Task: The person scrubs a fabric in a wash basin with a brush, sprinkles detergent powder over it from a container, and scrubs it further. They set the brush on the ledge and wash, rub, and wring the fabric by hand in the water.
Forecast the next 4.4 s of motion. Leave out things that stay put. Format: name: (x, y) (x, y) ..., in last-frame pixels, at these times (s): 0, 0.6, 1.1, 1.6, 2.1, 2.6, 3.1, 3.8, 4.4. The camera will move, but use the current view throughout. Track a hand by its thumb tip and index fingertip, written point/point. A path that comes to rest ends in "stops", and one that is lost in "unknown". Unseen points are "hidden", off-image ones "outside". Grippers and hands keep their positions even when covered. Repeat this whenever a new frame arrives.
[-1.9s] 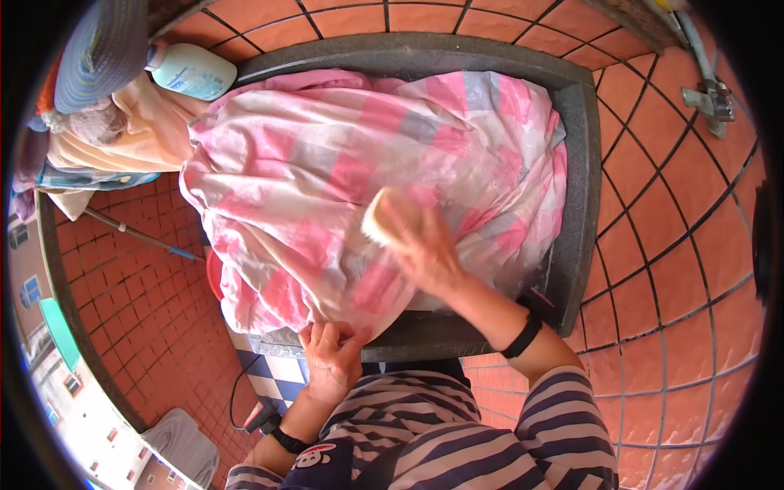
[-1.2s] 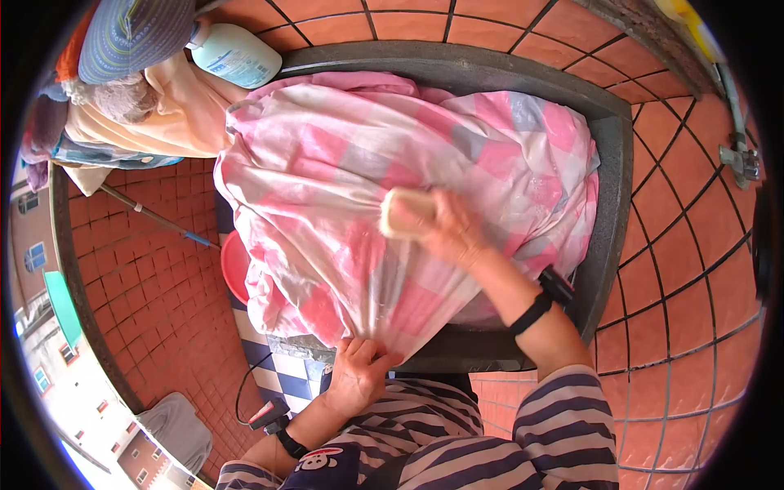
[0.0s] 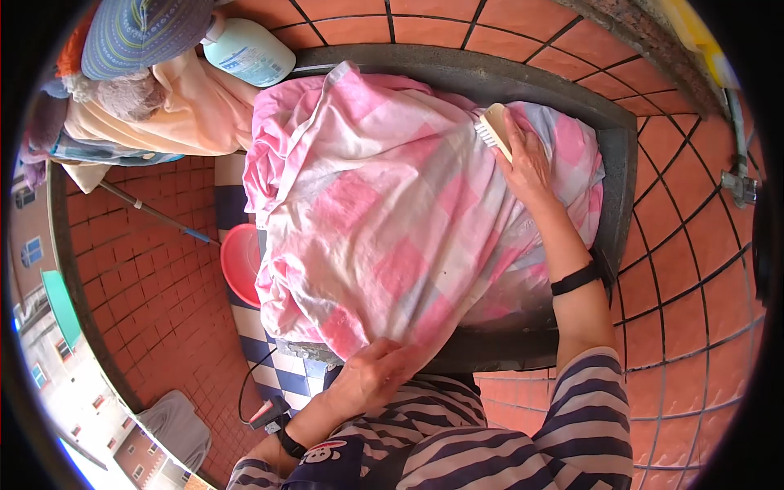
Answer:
pink and white checkered fabric: (404, 208) (411, 221) (404, 201) (399, 201) (403, 214) (413, 208) (436, 282) (386, 235) (372, 218)
cream scrub brush with white bristles: (496, 134) (512, 293) (503, 165) (489, 153) (553, 188) (484, 288) (667, 311) (503, 209) (484, 228)
left hand: (401, 370)/(414, 351) (296, 228)/(282, 217) (313, 240)/(286, 200) (296, 266)/(289, 262) (218, 220)/(224, 224) (308, 313)/(278, 277) (185, 248)/(225, 213) (236, 311)/(249, 284) (241, 283)/(264, 273)
right hand: (492, 148)/(505, 108) (526, 280)/(513, 265) (492, 159)/(513, 150) (480, 160)/(498, 128) (536, 191)/(568, 172) (502, 278)/(489, 271) (684, 315)/(676, 288) (502, 220)/(505, 185) (471, 232)/(505, 205)

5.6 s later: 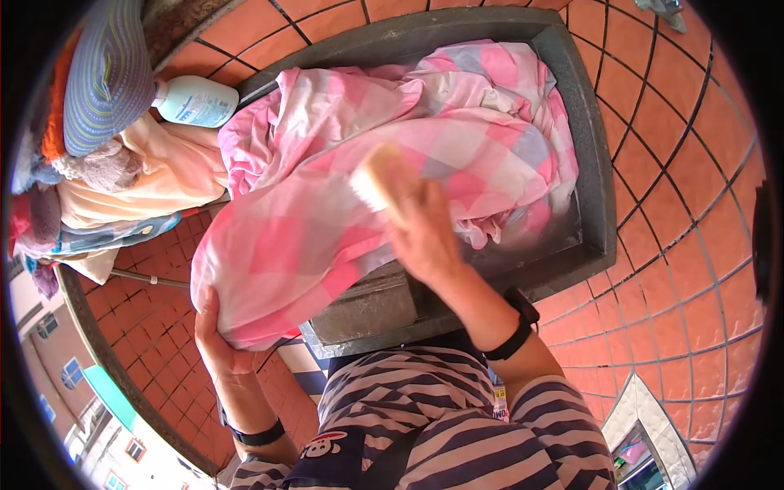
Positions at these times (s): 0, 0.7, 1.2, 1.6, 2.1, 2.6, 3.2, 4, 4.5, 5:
pink and white checkered fabric: (386, 171) (375, 195) (391, 175) (399, 172) (402, 176) (389, 187) (396, 194) (396, 196) (391, 202) (408, 174)
cream scrub brush with white bristles: (381, 184) (359, 210) (513, 179) (504, 171) (432, 197) (432, 194) (485, 133) (512, 187) (430, 165) (369, 212)
left hand: (199, 288)/(215, 267) (220, 395)/(214, 362) (333, 307)/(292, 266) (429, 255)/(434, 226) (412, 357)/(427, 334) (384, 380)/(395, 371) (380, 398)/(391, 397) (383, 351)/(355, 317) (296, 349)/(298, 334) (366, 217)/(339, 176)
right hand: (385, 213)/(393, 162) (379, 225)/(346, 201) (504, 191)/(519, 156) (503, 176)/(512, 144) (445, 193)/(413, 185) (448, 197)/(414, 185) (491, 142)/(480, 111) (511, 201)/(519, 166) (442, 179)/(420, 144) (369, 236)/(371, 186)

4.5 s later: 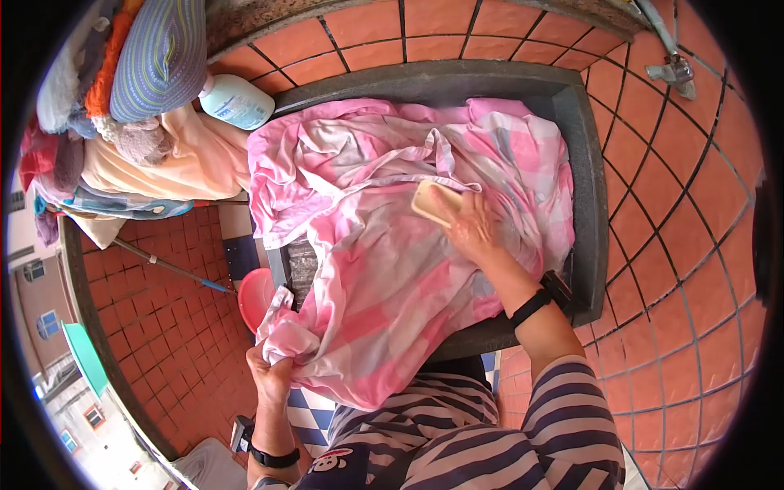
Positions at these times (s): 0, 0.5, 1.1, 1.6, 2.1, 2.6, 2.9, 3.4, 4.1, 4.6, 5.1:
pink and white checkered fabric: (398, 233) (418, 210) (435, 228) (398, 246) (439, 231) (450, 221) (461, 218) (418, 224) (412, 218) (621, 282) (488, 201)
cream scrub brush with white bristles: (439, 205) (378, 239) (379, 239) (379, 237) (546, 245) (440, 343) (461, 349) (534, 235) (481, 303) (714, 349) (619, 252)
left hand: (287, 352)/(291, 338) (373, 243)/(356, 201) (237, 252)/(254, 240) (124, 326)/(133, 294) (283, 288)/(278, 261) (406, 303)/(389, 274) (397, 295)/(367, 271) (305, 334)/(290, 322) (312, 330)/(314, 306) (495, 136)/(522, 85) (456, 271)/(433, 263)
right hand: (448, 219)/(434, 184) (373, 261)/(384, 215) (401, 252)/(403, 216) (399, 256)/(417, 218) (536, 252)/(568, 241) (450, 353)/(419, 325) (479, 357)/(440, 321) (530, 235)/(537, 219) (483, 305)/(461, 277) (720, 364)/(729, 302) (622, 244)/(611, 221)

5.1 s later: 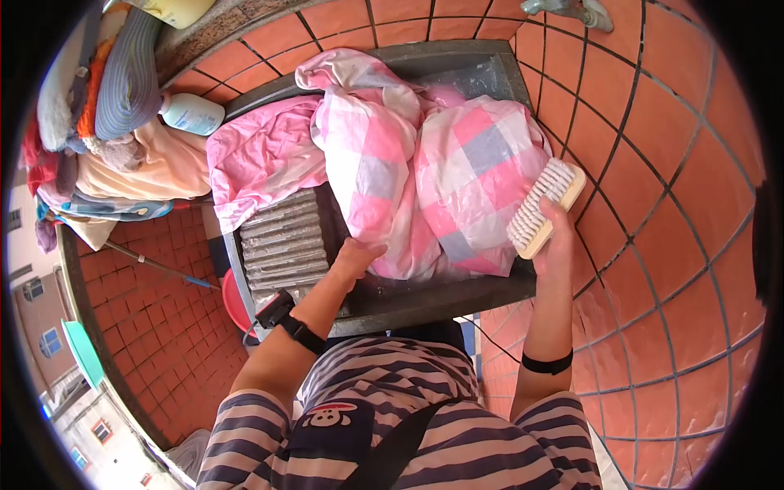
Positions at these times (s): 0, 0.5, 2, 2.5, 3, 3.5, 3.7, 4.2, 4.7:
pink and white checkered fabric: (398, 171) (380, 170) (278, 165) (357, 155) (308, 194) (315, 193) (302, 198) (323, 202) (320, 201)
cream scrub brush with white bristles: (545, 208) (490, 211) (565, 237) (575, 207) (539, 206) (458, 196) (485, 183) (507, 271) (356, 148)
left hand: (383, 242)/(366, 237) (319, 211)/(330, 218) (129, 157)/(144, 138) (404, 206)/(398, 207) (138, 232)/(158, 194) (204, 276)/(212, 272) (247, 272)/(226, 274) (257, 290)/(227, 278) (253, 327)/(237, 298)
right hand: (543, 198)/(536, 178) (480, 203)/(489, 185) (580, 228)/(558, 171) (601, 204)/(590, 159) (546, 193)/(519, 166) (449, 182)/(451, 180) (477, 172)/(473, 167) (490, 266)/(505, 249) (349, 127)/(353, 127)

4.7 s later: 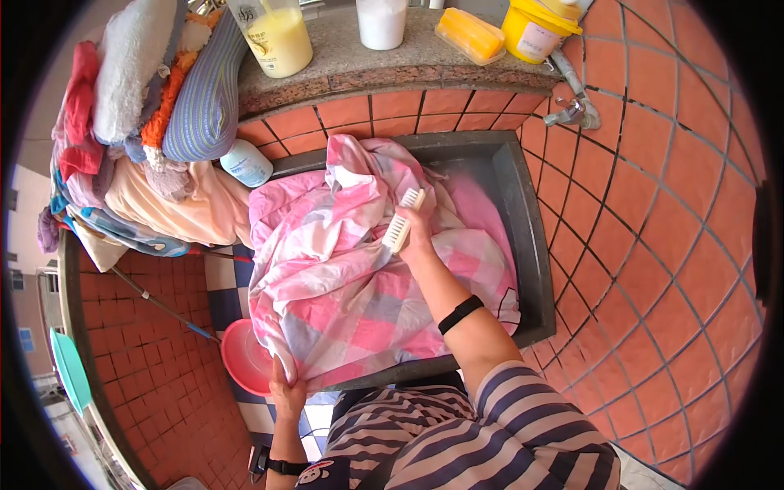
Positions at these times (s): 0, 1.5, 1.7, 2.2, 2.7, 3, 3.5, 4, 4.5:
pink and white checkered fabric: (374, 263) (364, 253) (369, 250) (358, 268) (360, 271) (354, 273) (346, 276) (355, 268) (365, 262)
cream scrub brush with white bristles: (404, 220) (474, 238) stops
clear detergent powder shaker with white lid: (381, 22) (381, 22) (381, 22) (393, 6) (475, 224) (440, 220) (362, 168) (492, 279) (536, 270)
left hand: (294, 375)/(278, 346) (286, 311)/(257, 321) stops
right hand: (402, 203)/(401, 203) (445, 151)/(478, 122) (443, 36)/(481, 5) (352, 15)/outside (465, 259)/(471, 200) (435, 252)/(435, 187) (355, 213)/(345, 144) (496, 300)/(504, 252) (524, 295)/(545, 250)

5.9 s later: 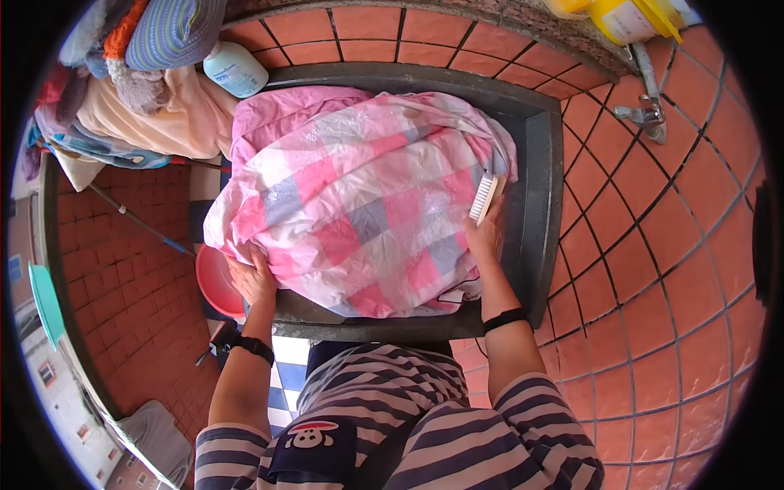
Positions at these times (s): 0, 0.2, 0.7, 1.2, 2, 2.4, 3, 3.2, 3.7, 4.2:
pink and white checkered fabric: (361, 198) (367, 199) (403, 199) (395, 197) (395, 218) (396, 218) (370, 181) (384, 186) (421, 213) (415, 218)
cream scrub brush with white bristles: (486, 198) (488, 194) (315, 248) (445, 227) (436, 246) (309, 274) (454, 251) (455, 250) (551, 217) (466, 214)
left hand: (254, 241)/(223, 247) (253, 256)/(219, 267) (300, 287)/(305, 275) (263, 286)/(281, 267) (174, 304)/(196, 292) (114, 299)/(131, 284) (353, 268)/(344, 260) (376, 241)/(359, 243) (350, 272)/(365, 254) (264, 309)/(283, 277)
right hand: (467, 210)/(505, 192) (471, 213)/(504, 198) (310, 266)/(333, 222) (425, 239)/(444, 210) (428, 254)/(426, 228) (331, 277)/(323, 260) (459, 237)/(468, 230) (462, 235)/(451, 237) (554, 204)/(540, 193) (454, 222)/(464, 191)

